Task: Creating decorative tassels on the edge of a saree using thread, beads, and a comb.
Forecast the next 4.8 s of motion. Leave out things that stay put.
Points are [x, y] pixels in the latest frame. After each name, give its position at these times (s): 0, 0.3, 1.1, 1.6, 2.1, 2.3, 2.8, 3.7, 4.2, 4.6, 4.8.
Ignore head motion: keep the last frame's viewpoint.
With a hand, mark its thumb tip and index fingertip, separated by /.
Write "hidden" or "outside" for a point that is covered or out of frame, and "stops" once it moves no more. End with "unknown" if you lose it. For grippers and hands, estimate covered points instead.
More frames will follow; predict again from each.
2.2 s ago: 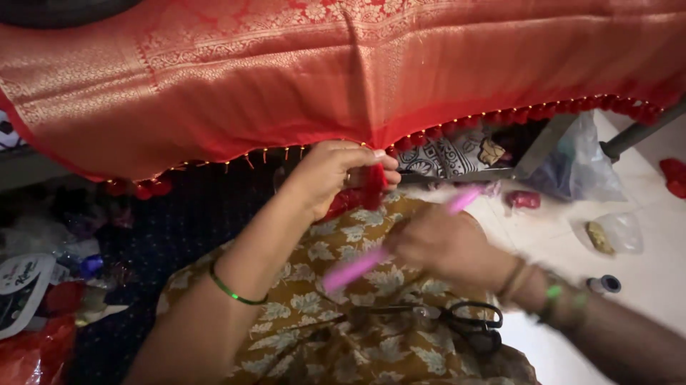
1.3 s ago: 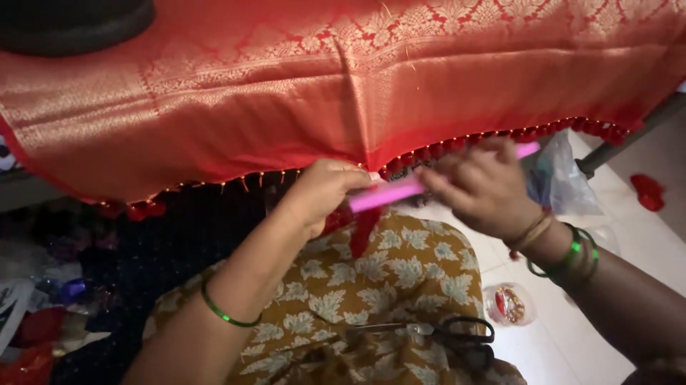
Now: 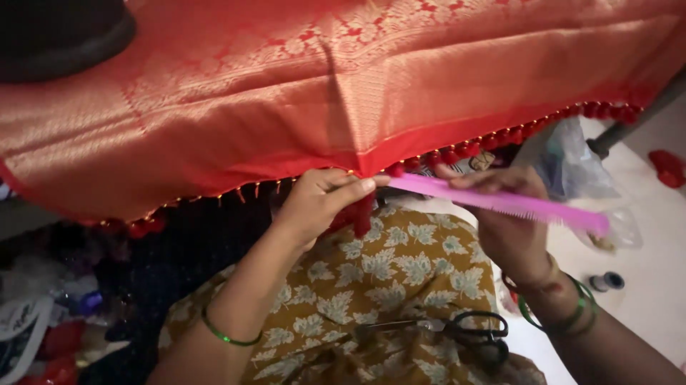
pink plastic comb: [495, 202] [493, 220] [360, 312] stops
red silk thread bundle: [362, 214] [381, 221] [373, 209] [395, 227] hidden hidden hidden hidden hidden hidden hidden
left hand: [369, 186]/[381, 188] [367, 186]/[379, 187] [370, 206]/[369, 198] [379, 192]/[391, 190] [386, 199]/[393, 197] [380, 194]/[393, 198] [369, 189]/[380, 194] [380, 202]/[385, 202] [342, 196]/[346, 186] [345, 198]/[342, 195] [346, 198]/[348, 192]
right hand: [467, 192]/[481, 190] [469, 218]/[487, 221] [382, 188]/[370, 202] [414, 181]/[407, 185] [406, 183]/[402, 180] [406, 255]/[402, 246] [455, 215]/[449, 211] [406, 199]/[398, 197] [323, 186]/[314, 178] [329, 181]/[323, 168] [348, 212]/[344, 196]

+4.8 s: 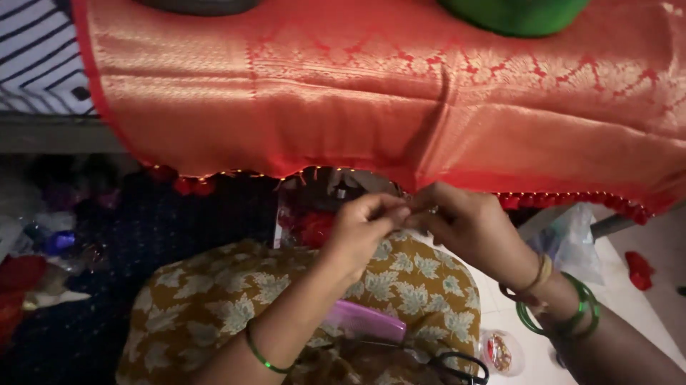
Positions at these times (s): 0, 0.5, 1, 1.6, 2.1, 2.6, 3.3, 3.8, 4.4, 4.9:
red silk thread bundle: hidden hidden [373, 253] hidden hidden hidden hidden hidden hidden [427, 219]
left hand: [405, 213]/[406, 207] [404, 215]/[400, 208] [400, 208]/[401, 205] [409, 221]/[413, 212] [419, 220]/[413, 216] [427, 219]/[418, 214] [430, 225]/[426, 221] [422, 219]/[423, 210] [416, 221]/[418, 218] [429, 239]/[432, 231]
right hand: [415, 227]/[415, 210] [406, 196]/[396, 182] [417, 220]/[415, 205] [417, 201]/[415, 195] [438, 214]/[430, 212] [439, 211]/[434, 213] [432, 211]/[438, 208] [454, 217]/[449, 202] [439, 219]/[439, 208] [445, 208]/[449, 205]

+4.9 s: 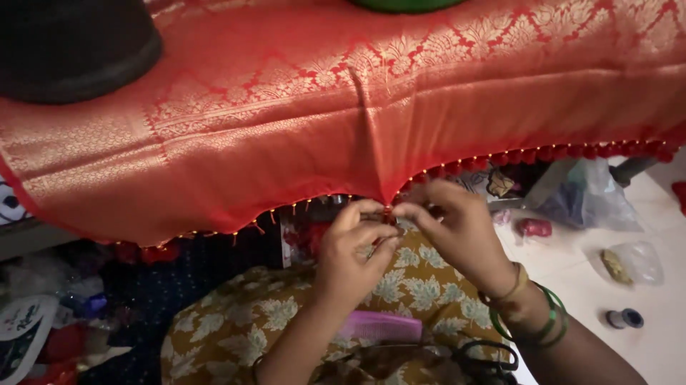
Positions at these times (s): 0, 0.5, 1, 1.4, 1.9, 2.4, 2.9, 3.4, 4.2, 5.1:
black-handled scissors: [448, 354] [448, 354] [448, 354] [448, 354] [448, 354] [448, 354] [448, 354] [448, 354] hidden [499, 243]
red silk thread bundle: [388, 219] [383, 237] [377, 230] [378, 236] [379, 243] [378, 250] [386, 239] [387, 223] [374, 186] [363, 222]
left hand: [394, 241]/[394, 231] [368, 217]/[373, 203] [367, 207]/[362, 212] [385, 226]/[385, 219] [376, 215]/[378, 215] [386, 222]/[384, 221] [370, 216]/[370, 219] [385, 238]/[385, 238] [370, 192]/[362, 194] [383, 176]/[388, 171]
right hand: [405, 203]/[409, 198] [402, 225]/[400, 223] [422, 226]/[394, 217] [407, 236]/[399, 225] [392, 218]/[386, 202] [419, 226]/[398, 213] [418, 218]/[423, 216] [401, 262]/[392, 252] unknown

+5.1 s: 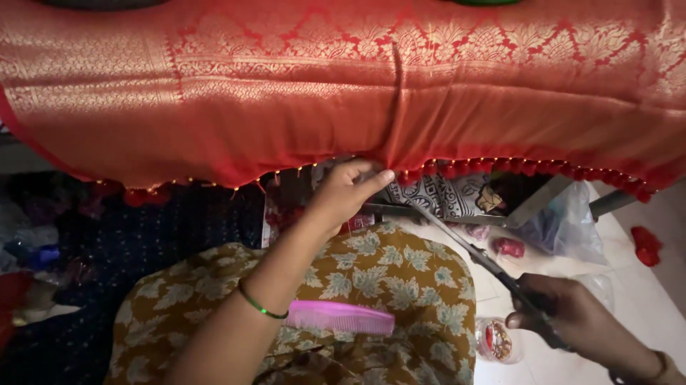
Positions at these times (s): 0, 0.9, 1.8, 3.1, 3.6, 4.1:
black-handled scissors: [488, 264] [453, 225] [406, 344] stops
red silk thread bundle: [359, 221] [376, 225] [306, 290] [370, 244] [509, 257] [460, 255]
left hand: [388, 178]/[392, 175] [381, 205]/[383, 206] [313, 312]/[323, 318] [360, 261]/[365, 255] [363, 218]/[356, 206] [373, 206]/[376, 207]
right hand: [503, 322]/[523, 314] [466, 281]/[484, 240] [436, 360]/[414, 348] [399, 228]/[398, 222] [555, 223]/[569, 218] [527, 232]/[542, 225]

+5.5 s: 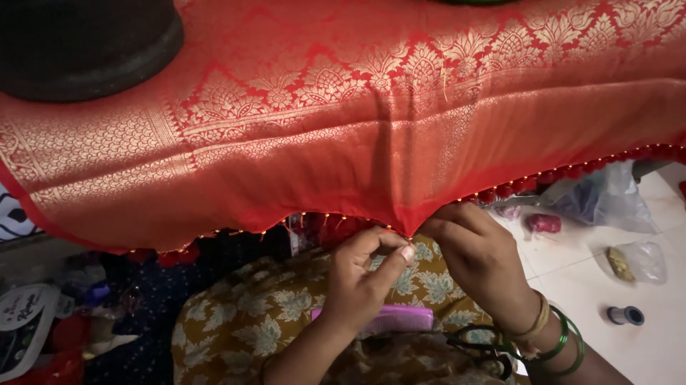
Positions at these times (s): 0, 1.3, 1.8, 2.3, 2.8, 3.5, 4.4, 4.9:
red silk thread bundle: hidden [424, 257] [445, 237] [465, 216] [552, 142] [414, 285] [416, 240] [405, 249]
left hand: [407, 251]/[409, 253] [428, 236]/[440, 241] [437, 235]/[451, 252] [440, 230]/[450, 249] [420, 231]/[428, 249] [402, 232]/[405, 223] [422, 222]/[432, 214] [412, 206]/[420, 202]
right hand: [435, 236]/[422, 224] [464, 250]/[464, 244] [473, 236]/[480, 233] [542, 184]/[562, 183] outside/[679, 73] [448, 334]/[433, 331] [431, 225]/[410, 231] [427, 224]/[412, 229]

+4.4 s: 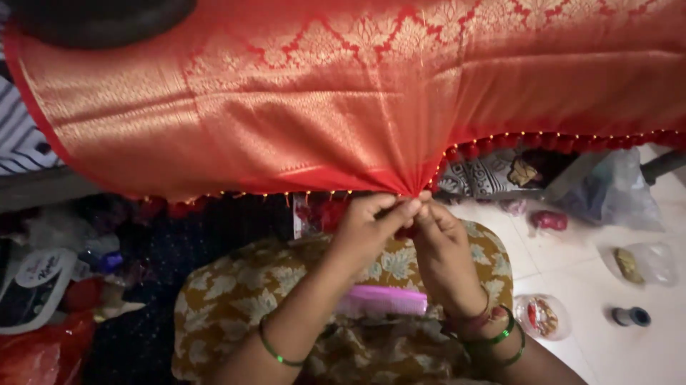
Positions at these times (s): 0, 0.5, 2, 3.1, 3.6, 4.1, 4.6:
pink plastic comb: [375, 301] [375, 301] [449, 195] [426, 318] [379, 341] stops
red silk thread bundle: [408, 222] [397, 229] [376, 237] [389, 223] [389, 266] [406, 247] [393, 255]
left hand: [413, 205]/[424, 199] [404, 188]/[412, 185] [383, 185]/[390, 186] [392, 204]/[399, 209] [394, 233]/[395, 221] [390, 198]/[399, 193] [388, 211]/[393, 209]
right hand: [422, 208]/[402, 214] [421, 210]/[407, 215] [469, 194]/[436, 184] [452, 328]/[440, 311] [411, 204]/[399, 213] [428, 223]/[399, 233] [394, 273]/[392, 291]

